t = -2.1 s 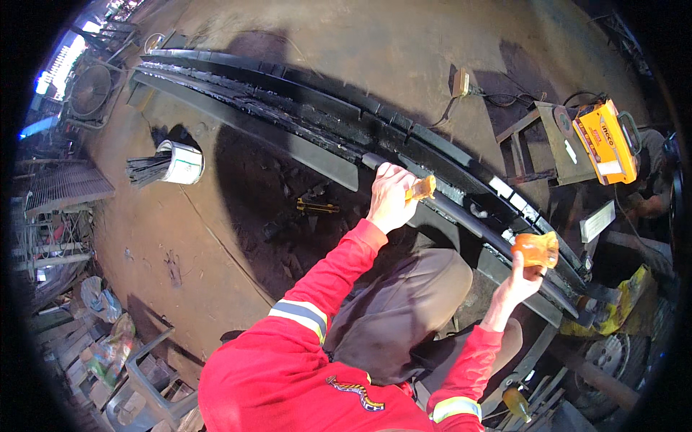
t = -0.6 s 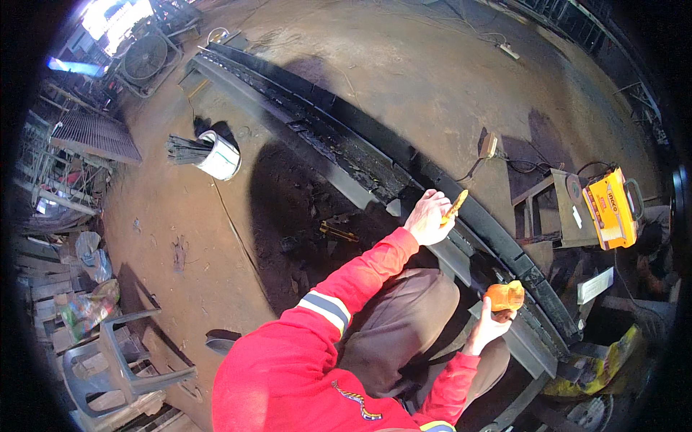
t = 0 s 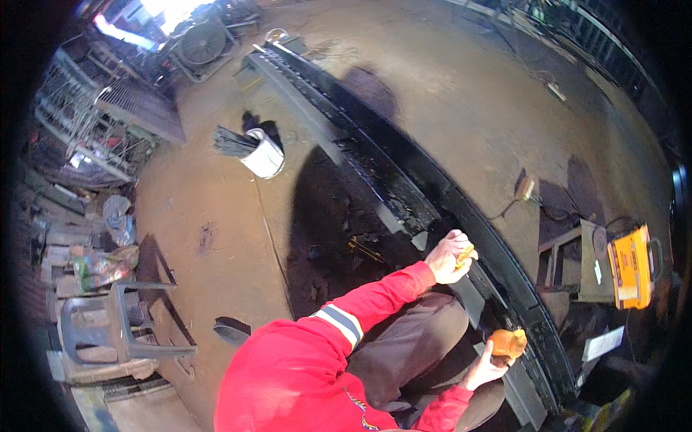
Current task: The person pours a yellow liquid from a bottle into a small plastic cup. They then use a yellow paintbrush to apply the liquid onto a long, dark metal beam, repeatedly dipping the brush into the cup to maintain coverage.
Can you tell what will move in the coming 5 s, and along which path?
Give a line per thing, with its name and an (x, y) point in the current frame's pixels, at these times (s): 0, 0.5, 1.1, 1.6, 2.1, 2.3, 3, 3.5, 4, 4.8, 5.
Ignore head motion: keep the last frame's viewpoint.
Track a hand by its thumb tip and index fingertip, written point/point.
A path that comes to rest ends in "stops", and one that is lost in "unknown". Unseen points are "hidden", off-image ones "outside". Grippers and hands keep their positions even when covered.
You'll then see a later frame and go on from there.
yellow paintbrush: (464, 257) (407, 200) (554, 372) (566, 400) (548, 412) (544, 416) (551, 386) (549, 389) (625, 375) (541, 385) (545, 378)
small orange plastic cup: (507, 345) (503, 309) (526, 363) (532, 388) (526, 401) (526, 401) (531, 406) (539, 405) (534, 401) outside outside
left hand: (467, 257)/(471, 257) (440, 220)/(442, 218) (552, 347)/(564, 354) (568, 385)/(575, 392) (553, 396)/(561, 405) (546, 404)/(552, 412) (545, 381)/(548, 374) (543, 383)/(549, 378) (609, 377)/(615, 363) (535, 377)/(534, 372) (540, 374)/(540, 367)
right hand: (490, 340)/(512, 342) (480, 316)/(504, 315) (507, 365)/(533, 366) (515, 388)/(535, 390) (510, 399)/(527, 403) (510, 400)/(528, 404) (516, 404)/(529, 410) (525, 402)/(538, 407) (520, 400)/(532, 406) outside outside

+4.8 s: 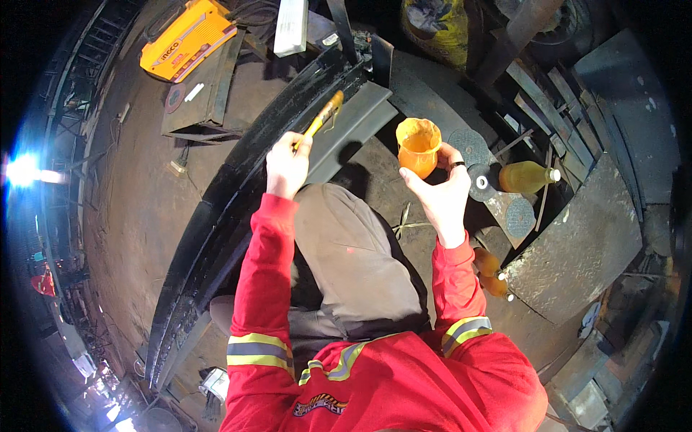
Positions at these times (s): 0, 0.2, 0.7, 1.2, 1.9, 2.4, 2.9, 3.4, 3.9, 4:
yellow paintbrush: (320, 119) (296, 128) (297, 93) (318, 121) (303, 112) (294, 139) (316, 111) (346, 86) (298, 125) (277, 131)
small orange plastic cup: (418, 147) (419, 151) (419, 152) (426, 146) (432, 123) (438, 112) stops
left hand: (303, 140)/(299, 143) (282, 148)/(277, 150) (282, 116)/(274, 113) (302, 139)/(298, 137) (293, 135)/(288, 131) (278, 161)/(273, 160) (300, 127)/(293, 127) (331, 103)/(321, 106) (283, 146)/(276, 144) (265, 161)/(260, 157)
right hand: (404, 171)/(431, 146) (406, 175)/(433, 150) (403, 176)/(429, 151) (409, 167)/(434, 147) (420, 139)/(445, 126) (421, 125)/(448, 114) (399, 183)/(416, 167) (384, 203)/(389, 205) (425, 32)/(427, 31) (395, 30)/(396, 24)

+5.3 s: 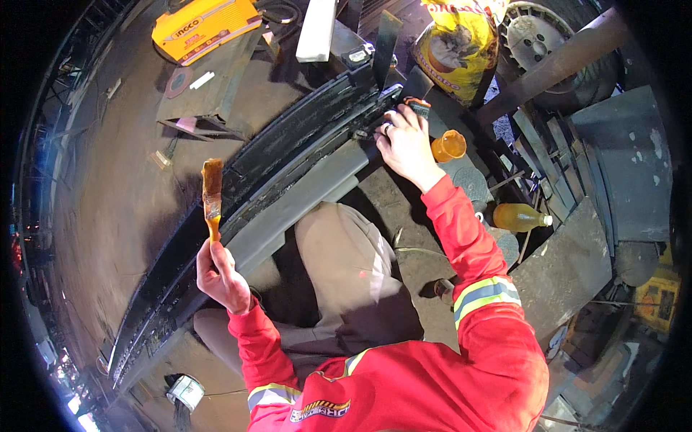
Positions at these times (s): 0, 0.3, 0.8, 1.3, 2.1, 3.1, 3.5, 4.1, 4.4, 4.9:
yellow paintbrush: (213, 207) (213, 209) (210, 215) (218, 216) (230, 216) (233, 220) (232, 219) (235, 219) (222, 209) (346, 132)
dirty grey rag with orange trim: (409, 108) (404, 111) (387, 118) (377, 123) (354, 141) (396, 109) (390, 128) (373, 125) (341, 153) (460, 171)
left hand: (210, 243)/(216, 234) (211, 247)/(216, 236) (213, 253)/(216, 243) (219, 253)/(224, 243) (225, 255)/(231, 243) (229, 257)/(237, 245) (229, 257)/(236, 245) (229, 257)/(236, 245) (226, 249)/(231, 237) (326, 151)/(326, 140)
right hand: (380, 137)/(380, 131) (391, 129)/(392, 126) (365, 129)/(389, 128) (371, 137)/(377, 131) (344, 157)/(344, 156) (408, 110)/(411, 101) (394, 148)/(392, 129) (372, 145)/(373, 137) (357, 159)/(353, 148) (454, 178)/(471, 174)

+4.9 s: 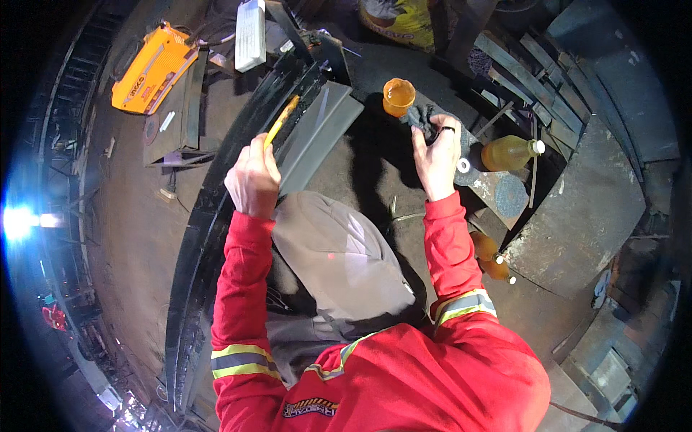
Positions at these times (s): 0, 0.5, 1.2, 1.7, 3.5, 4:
yellow paintbrush: (280, 122) (273, 126) (266, 134) (259, 135) (290, 105) (306, 83)
dirty grey rag with orange trim: (423, 119) (425, 100) (415, 124) stops
left hand: (267, 146)/(264, 136) (259, 147)/(257, 138) (249, 158)/(246, 149) (238, 163)/(235, 154) (274, 122)/(269, 118) (292, 99)/(287, 95)
right hand: (417, 129)/(433, 119) (428, 113)/(438, 101) (436, 128)/(454, 101) (431, 140)/(458, 105) (380, 215)/(382, 202) (377, 217)/(379, 203)

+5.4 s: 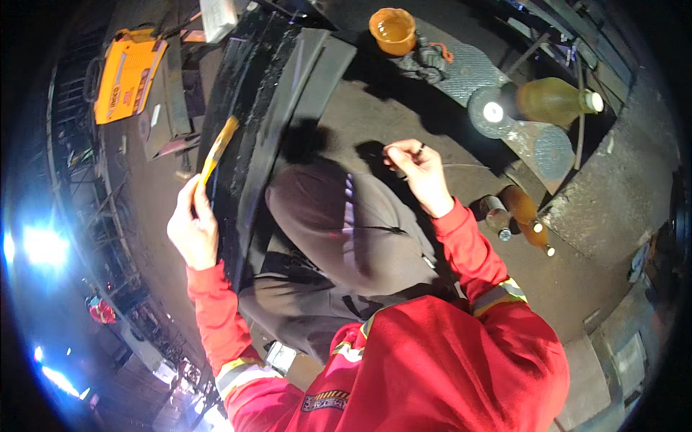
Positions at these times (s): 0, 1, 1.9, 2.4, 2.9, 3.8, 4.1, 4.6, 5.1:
yellow paintbrush: (217, 151) (227, 156) (227, 154) (228, 171) (237, 144) (199, 132) (222, 123) (227, 124) (256, 164)
small orange plastic cup: (394, 31) (394, 31) (394, 31) (394, 31) (394, 31) (400, 32) (399, 29) (394, 41) (321, 130)
left hand: (199, 187)/(196, 176) (216, 188)/(213, 178) (221, 185)/(215, 179) (228, 199)/(220, 192) (232, 172)/(227, 165) (200, 188)/(186, 177) (212, 176)/(198, 162) (196, 192)/(172, 173) (236, 195)/(234, 177)
right hand: (391, 152)/(387, 153) (409, 152)/(400, 143) (393, 177)/(396, 179) (377, 172)/(381, 174) (395, 130)/(414, 146) (395, 57)/(422, 33) (393, 53)/(419, 29) (384, 72)/(402, 27) (351, 144)/(338, 94)

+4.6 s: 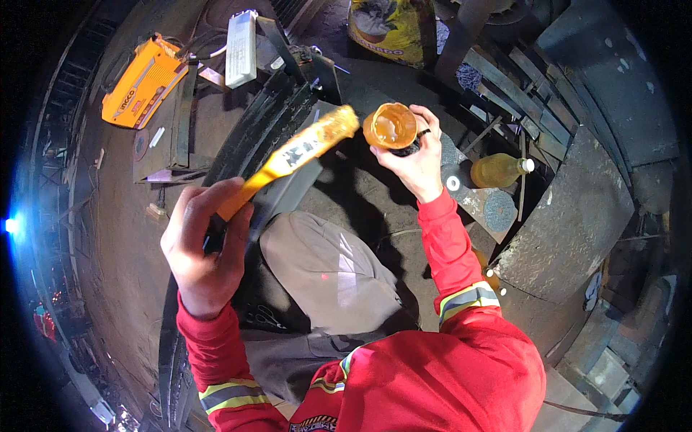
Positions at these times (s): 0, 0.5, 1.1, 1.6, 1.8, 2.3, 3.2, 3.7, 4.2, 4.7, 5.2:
yellow paintbrush: (287, 162) (301, 198) (280, 220) (245, 206) (255, 208) (185, 159) (180, 206) (207, 200) (253, 179) (119, 210) hidden
small orange plastic cup: (390, 127) (337, 185) (323, 196) (319, 194) (320, 176) (334, 150) (368, 147) (350, 148) (326, 131) (401, 93) (288, 170)
left hand: (239, 210)/(232, 186) (271, 221)/(280, 205) (261, 241)/(257, 223) (219, 246)/(216, 226) (228, 244)/(222, 224) (148, 223)/(148, 197) (167, 253)/(160, 237) (201, 250)/(189, 236) (231, 236)/(218, 216) (124, 272)/(116, 251) unknown
right hand: (376, 150)/(395, 117) (349, 202)/(350, 161) (333, 212)/(334, 175) (327, 222)/(336, 182) (320, 212)/(341, 165) (331, 185)/(355, 147) (356, 179)/(389, 151) (338, 183)/(368, 147) (317, 180)/(350, 128) (376, 126)/(415, 97) (285, 209)/(313, 165)

